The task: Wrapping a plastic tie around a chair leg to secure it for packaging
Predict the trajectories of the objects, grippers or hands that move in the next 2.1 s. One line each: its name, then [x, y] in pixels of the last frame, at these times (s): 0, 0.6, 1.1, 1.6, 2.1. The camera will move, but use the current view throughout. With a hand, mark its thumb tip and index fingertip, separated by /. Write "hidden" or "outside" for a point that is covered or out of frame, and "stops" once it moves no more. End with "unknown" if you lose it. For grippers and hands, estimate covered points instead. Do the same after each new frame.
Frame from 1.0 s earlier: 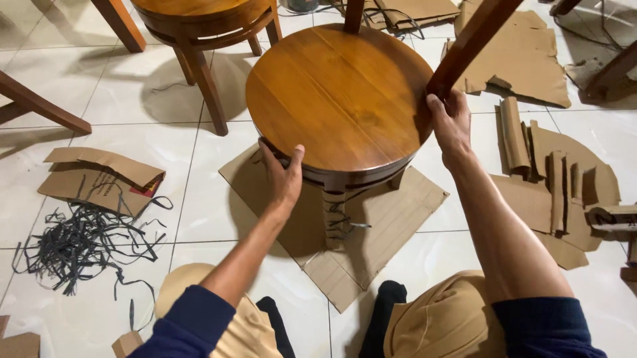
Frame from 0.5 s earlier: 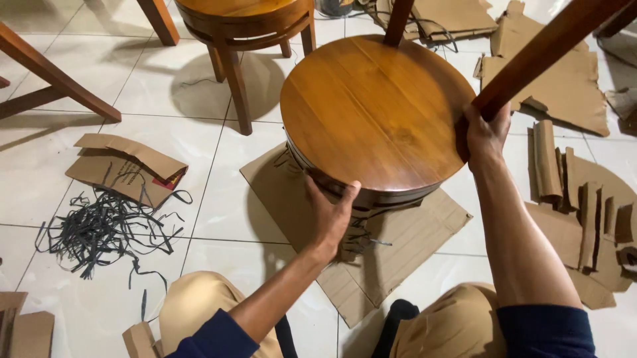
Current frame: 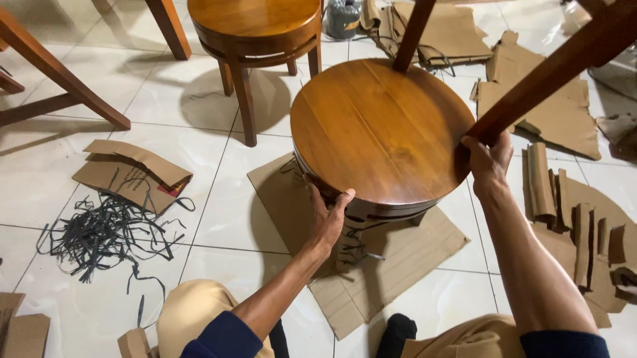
wooden chair with round seat: [383, 131] [395, 138] [394, 140] [396, 128] [382, 132]
flat rectangular cardboard sheet: [356, 239] [354, 234] [366, 239] [370, 231] [355, 235]
left hand: [357, 184]/[311, 176] [327, 156]/[308, 137] [365, 197]/[322, 185] [349, 170]/[313, 154] [324, 160]/[297, 141]
right hand: [462, 140]/[478, 130] [462, 177]/[482, 174] [468, 162]/[479, 161] [443, 154]/[458, 157] [404, 178]/[436, 172]

